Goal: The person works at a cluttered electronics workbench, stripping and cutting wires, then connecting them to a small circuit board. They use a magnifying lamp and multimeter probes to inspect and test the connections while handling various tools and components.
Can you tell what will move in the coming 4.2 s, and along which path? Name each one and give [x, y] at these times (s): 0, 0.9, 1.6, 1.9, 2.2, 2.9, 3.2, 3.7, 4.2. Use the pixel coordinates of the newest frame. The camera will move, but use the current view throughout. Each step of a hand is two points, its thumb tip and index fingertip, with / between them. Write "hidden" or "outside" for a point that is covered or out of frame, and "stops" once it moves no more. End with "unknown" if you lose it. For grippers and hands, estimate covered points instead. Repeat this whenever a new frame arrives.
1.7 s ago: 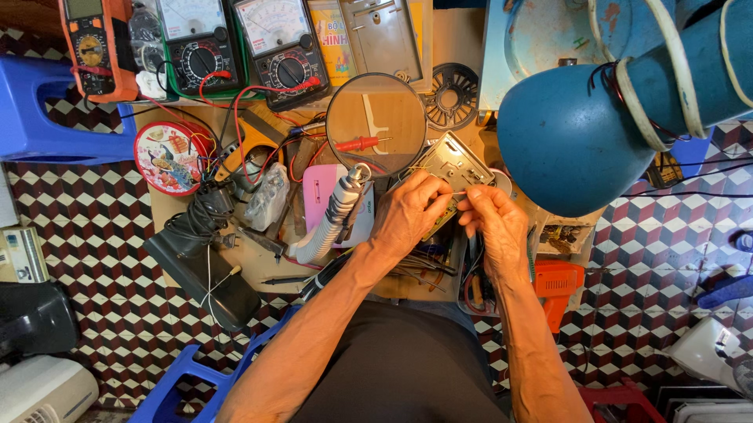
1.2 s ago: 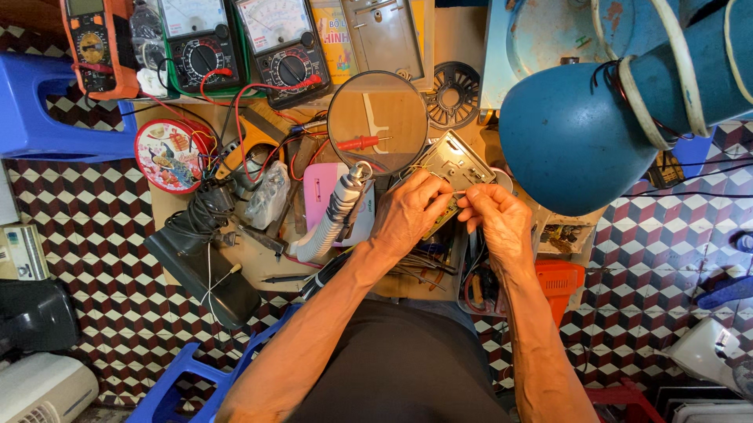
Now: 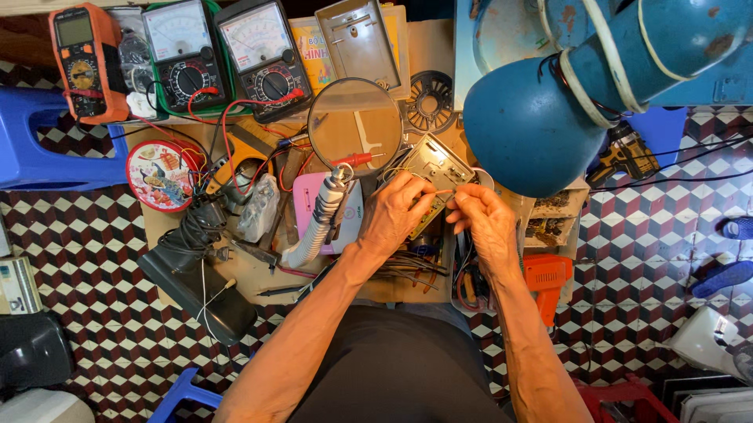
left hand: [431, 196]/[428, 192] [431, 198]/[429, 193] [431, 198]/[428, 195] [430, 209]/[426, 185] [405, 254]/[406, 236] [474, 318]/[479, 309] [471, 300]/[455, 298] [508, 296]/[499, 302] [532, 350]/[521, 343]
right hand: [463, 194]/[456, 190] [446, 192]/[440, 194] [447, 190]/[440, 194] [469, 192]/[462, 185] [504, 208]/[493, 203] [564, 314]/[551, 295] [594, 323]/[594, 296] [662, 359]/[684, 307] [575, 319]/[579, 279]

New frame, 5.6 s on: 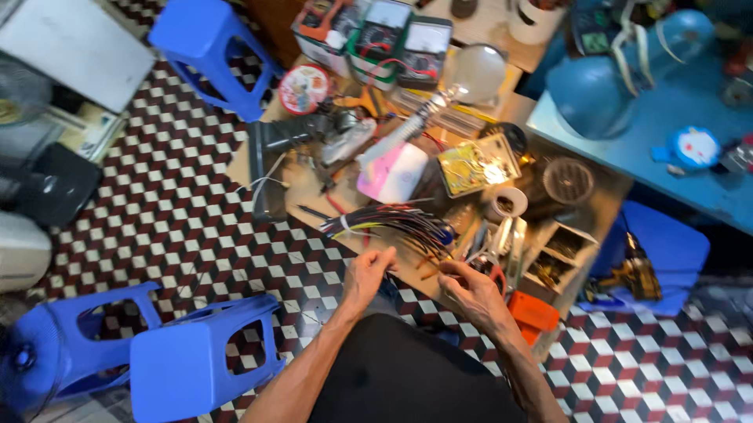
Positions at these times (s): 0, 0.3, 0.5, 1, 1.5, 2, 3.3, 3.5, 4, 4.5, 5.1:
crumpled clear plastic bag: [348, 141] [348, 141] [348, 141] [348, 141] [348, 141] [348, 141] [348, 141] [348, 141] [358, 137] [331, 88] outside
left hand: [392, 252]/[393, 265] [437, 281]/[433, 277] [458, 287]/[454, 271] [456, 306]/[456, 282] [450, 298]/[444, 276] [465, 299]/[471, 275] [338, 196]/[331, 189] [334, 141]/[326, 126] [342, 129]/[337, 109] [316, 66]/[314, 70] outside
right hand: [445, 280]/[443, 270] [511, 331]/[512, 326] [530, 342]/[527, 341] [499, 293]/[522, 270] [504, 294]/[508, 287] [462, 286]/[490, 264] [387, 229]/[402, 201] [362, 197]/[384, 178] [366, 207]/[384, 202] [357, 195]/[374, 187] [348, 193]/[365, 193]

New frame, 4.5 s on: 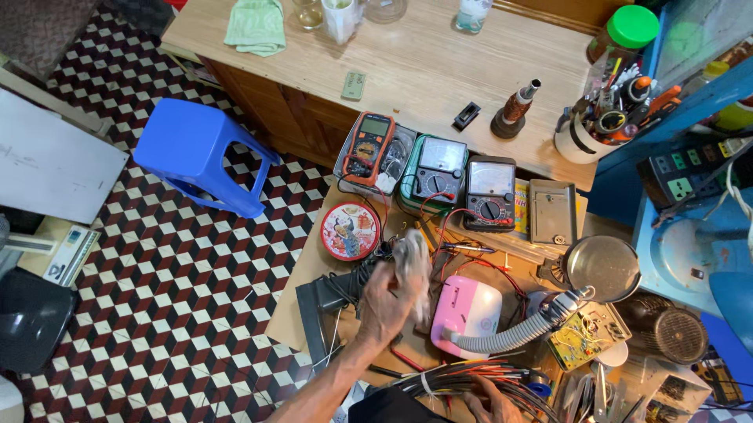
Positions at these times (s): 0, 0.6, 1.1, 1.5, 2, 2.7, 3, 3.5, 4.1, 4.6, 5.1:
open device case with circuit board: [585, 335] [585, 335] [585, 335] [585, 335] [589, 330] [583, 324] [589, 323] [592, 320] [543, 360] [541, 357] [561, 342]
crumpled clear plastic bag: [413, 268] [414, 140] [401, 161] stops
square metal cover plate: hidden hidden hidden hidden hidden hidden hidden hidden [591, 325] [655, 357] [592, 319]
left hand: [420, 279]/[408, 272] [416, 144]/[405, 136] [412, 226]/[408, 206] [501, 405]/[501, 401] [624, 388]/[614, 338] [620, 372]/[615, 305] [622, 371]/[625, 300] [619, 368]/[616, 299] [581, 398]/[550, 336] [575, 392]/[540, 331] [594, 379]/[563, 317]
right hand: [457, 385]/[467, 362] [449, 387]/[460, 374] [473, 403]/[481, 392] outside/[522, 422] outside outside outside/[678, 422] outside/[669, 414] [632, 345]/[619, 342] [682, 385]/[675, 381] [621, 339]/[611, 335]

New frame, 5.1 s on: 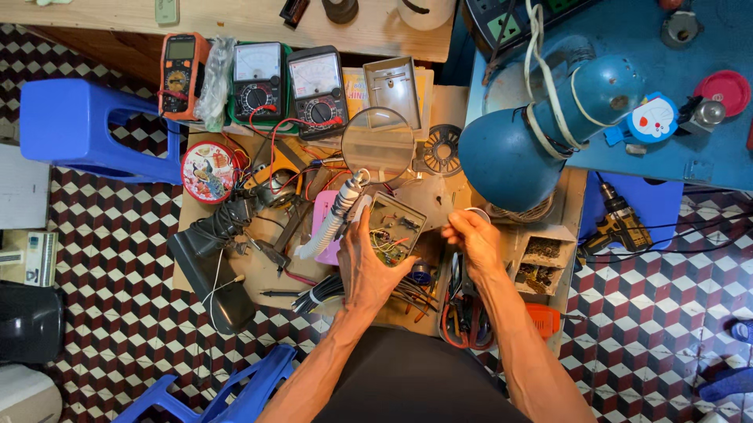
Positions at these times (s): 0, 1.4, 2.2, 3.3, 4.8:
open device case with circuit board: [389, 231] [425, 197] stops
two-compartment box of screws: [541, 263] [541, 263] [541, 263] [541, 263] [563, 255]
square metal cover plate: [425, 201] hidden hidden hidden [454, 221]
left hand: [411, 259]/[363, 207] [445, 239]/[428, 229] [497, 274]/[500, 262] [560, 325]/[565, 305] [491, 386]/[483, 377]
right hand: [451, 213]/[446, 212] [458, 253]/[458, 243] [523, 288]/[511, 284] [672, 296]/[659, 285] [611, 238]/[596, 225]

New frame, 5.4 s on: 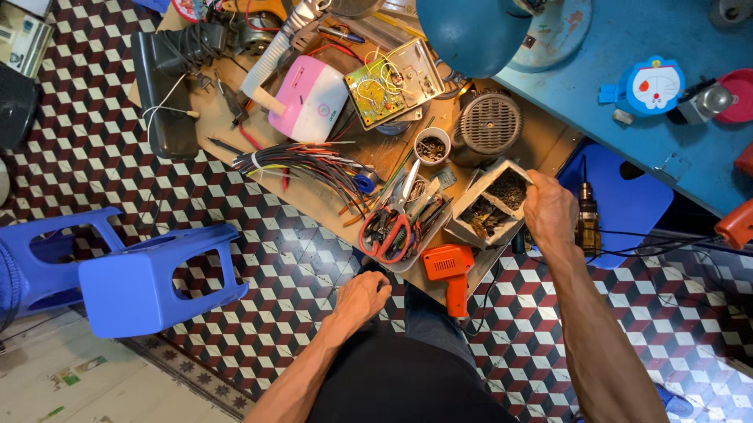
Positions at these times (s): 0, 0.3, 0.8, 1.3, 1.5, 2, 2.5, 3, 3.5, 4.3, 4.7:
round red-rimmed tin lid with peacock picture: [191, 6] [191, 6] [191, 6] [191, 6] [191, 6] [191, 6] [191, 6] outside [218, 8] [123, 25] [137, 32]
two-compartment box of screws: [494, 204] [497, 208] [493, 212] [484, 211] [482, 215] [488, 207] stops
left hand: [388, 288]/[384, 285] [363, 258]/[355, 253] [405, 255]/[362, 211] [406, 256]/[363, 209] [399, 257]/[362, 211] [248, 173]/[256, 171] [124, 68]/[131, 64] outside outside outside outside
right hand: [537, 182]/[528, 171] [535, 186]/[528, 175] [531, 191]/[527, 176] [517, 184]/[514, 174] [504, 187]/[509, 179] [418, 208]/[435, 183] [205, 153]/[217, 137] outside outside outside outside

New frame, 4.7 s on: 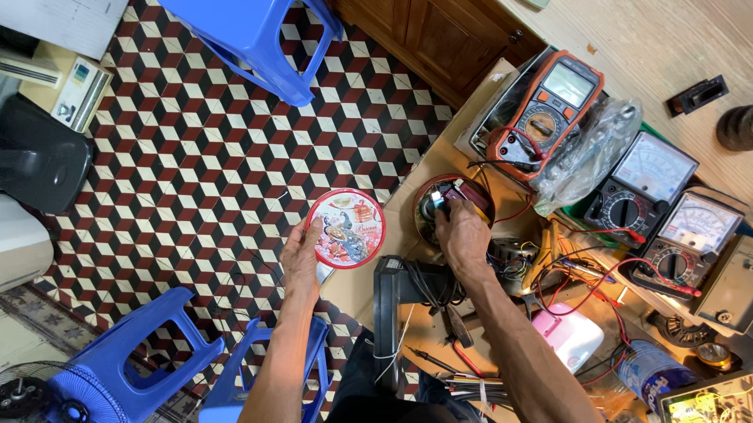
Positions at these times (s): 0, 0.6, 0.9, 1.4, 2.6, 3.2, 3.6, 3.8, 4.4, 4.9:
round red-rimmed tin lid with peacock picture: [346, 228] [424, 221] [445, 216] stops
blue lighter: [439, 207] [507, 265] [693, 349] outside outside hidden hidden hidden outside outside
small pale green card: outside outside outside outside outside outside outside [470, 54] [295, 328] [240, 387]
left hand: [316, 224]/[317, 217] [399, 204]/[400, 197] [436, 221]/[415, 193] [407, 307]/[381, 272] [416, 387]/[420, 366] outside outside [504, 63]/[491, 25] [263, 377]/[290, 349] [215, 418]/[231, 395]
right hand: [438, 214]/[449, 205] [510, 265]/[536, 231] [687, 356]/[746, 324] outside outside unknown

